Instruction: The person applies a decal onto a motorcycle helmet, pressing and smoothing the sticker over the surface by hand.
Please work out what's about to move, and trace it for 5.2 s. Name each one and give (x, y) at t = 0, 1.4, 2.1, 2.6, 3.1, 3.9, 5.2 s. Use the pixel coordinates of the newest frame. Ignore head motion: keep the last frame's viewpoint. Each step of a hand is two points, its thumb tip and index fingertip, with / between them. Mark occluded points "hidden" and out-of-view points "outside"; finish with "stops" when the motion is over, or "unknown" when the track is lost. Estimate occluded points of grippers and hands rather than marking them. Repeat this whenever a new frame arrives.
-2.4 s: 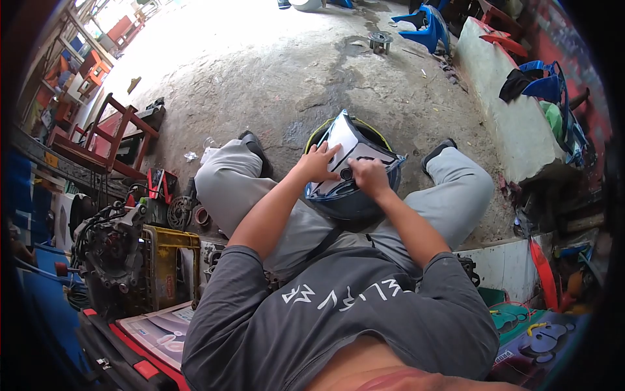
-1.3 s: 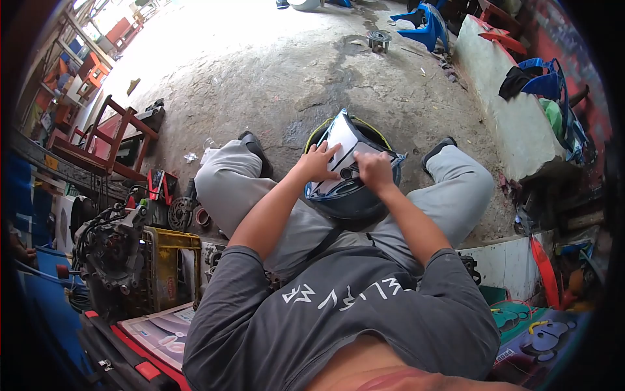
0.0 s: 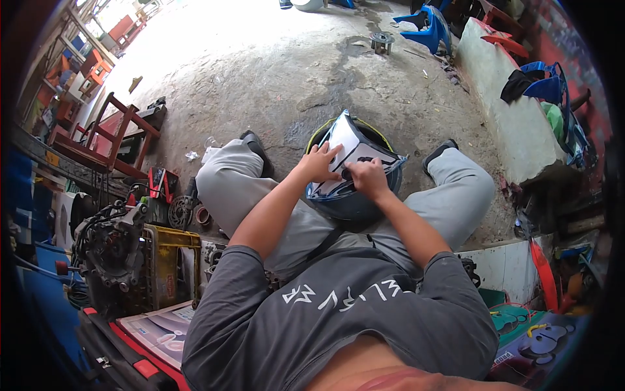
right hand: (353, 170)/(347, 165) (357, 166)/(351, 161) (360, 163)/(355, 158) (357, 167)/(351, 161) (365, 157)/(360, 152) (366, 156)/(360, 150) (357, 166)/(351, 160)

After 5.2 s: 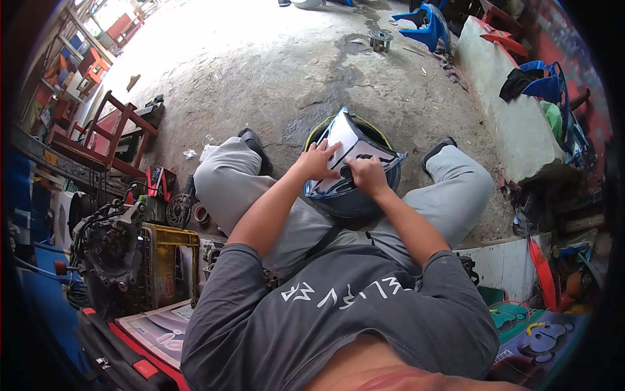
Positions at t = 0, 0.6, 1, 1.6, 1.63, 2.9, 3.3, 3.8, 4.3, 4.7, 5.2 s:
right hand: (356, 164)/(349, 158) (361, 154)/(357, 150) (354, 165)/(348, 159) (362, 152)/(360, 147) (360, 155)/(357, 150) (351, 164)/(346, 158) (352, 163)/(346, 157) (362, 154)/(357, 148) (362, 155)/(357, 149) (364, 150)/(360, 147) (353, 156)/(349, 152)

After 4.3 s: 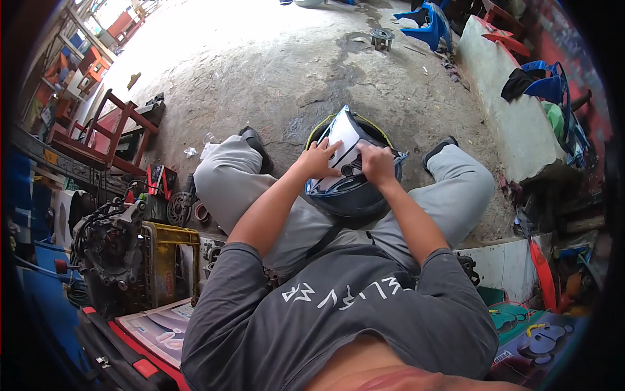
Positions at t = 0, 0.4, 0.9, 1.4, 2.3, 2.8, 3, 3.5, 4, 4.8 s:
right hand: (363, 154)/(358, 148) (365, 149)/(361, 146) (354, 155)/(350, 150) (359, 153)/(357, 147) (362, 153)/(358, 147) (352, 162)/(350, 157) (361, 154)/(358, 149) (360, 153)/(359, 149) (350, 162)/(347, 159) (356, 160)/(352, 154)

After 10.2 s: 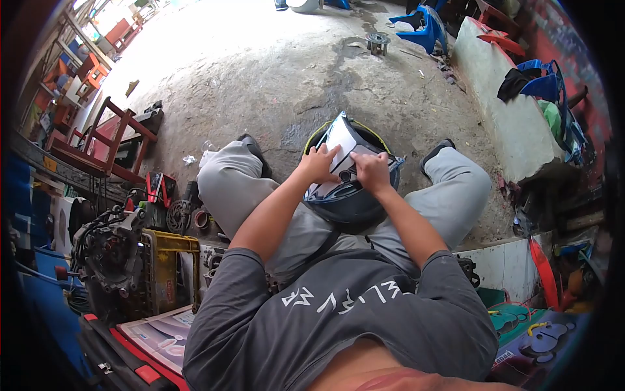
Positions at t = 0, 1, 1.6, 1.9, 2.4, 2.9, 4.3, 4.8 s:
left hand: (338, 183)/(340, 145) (337, 182)/(339, 145) (335, 185)/(340, 146) (326, 191)/(339, 147) (316, 196)/(339, 149) (318, 198)/(338, 152) (323, 199)/(328, 169) (323, 197)/(329, 165)
right hand: (357, 161)/(352, 157) (352, 170)/(345, 165) (350, 176)/(345, 172) (349, 174)/(343, 170) (362, 163)/(358, 157) (344, 193)/(342, 192) (343, 183)/(339, 180) (361, 164)/(357, 158)

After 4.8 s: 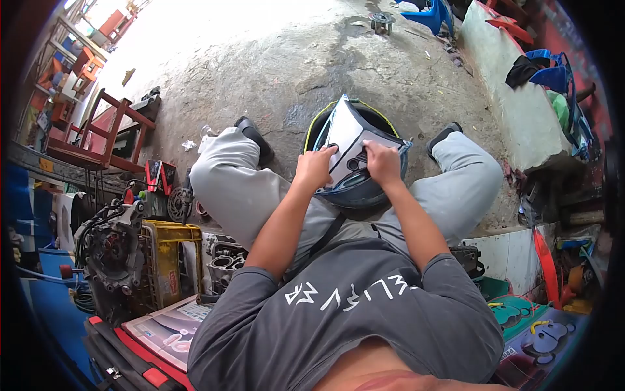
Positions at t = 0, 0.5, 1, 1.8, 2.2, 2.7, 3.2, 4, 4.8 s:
left hand: (328, 182)/(334, 148) (331, 183)/(335, 148) (330, 184)/(335, 148) (332, 186)/(335, 147) (332, 187)/(335, 147) (331, 183)/(335, 147) (334, 183)/(335, 145) (337, 157)/(325, 143) (337, 158)/(326, 143)
right hand: (368, 147)/(364, 141) (351, 167)/(346, 162) (358, 156)/(353, 151) (367, 148)/(365, 142) (363, 152)/(359, 148) (352, 164)/(348, 160) (367, 154)/(364, 146) (367, 148)/(364, 142) (357, 164)/(352, 159)

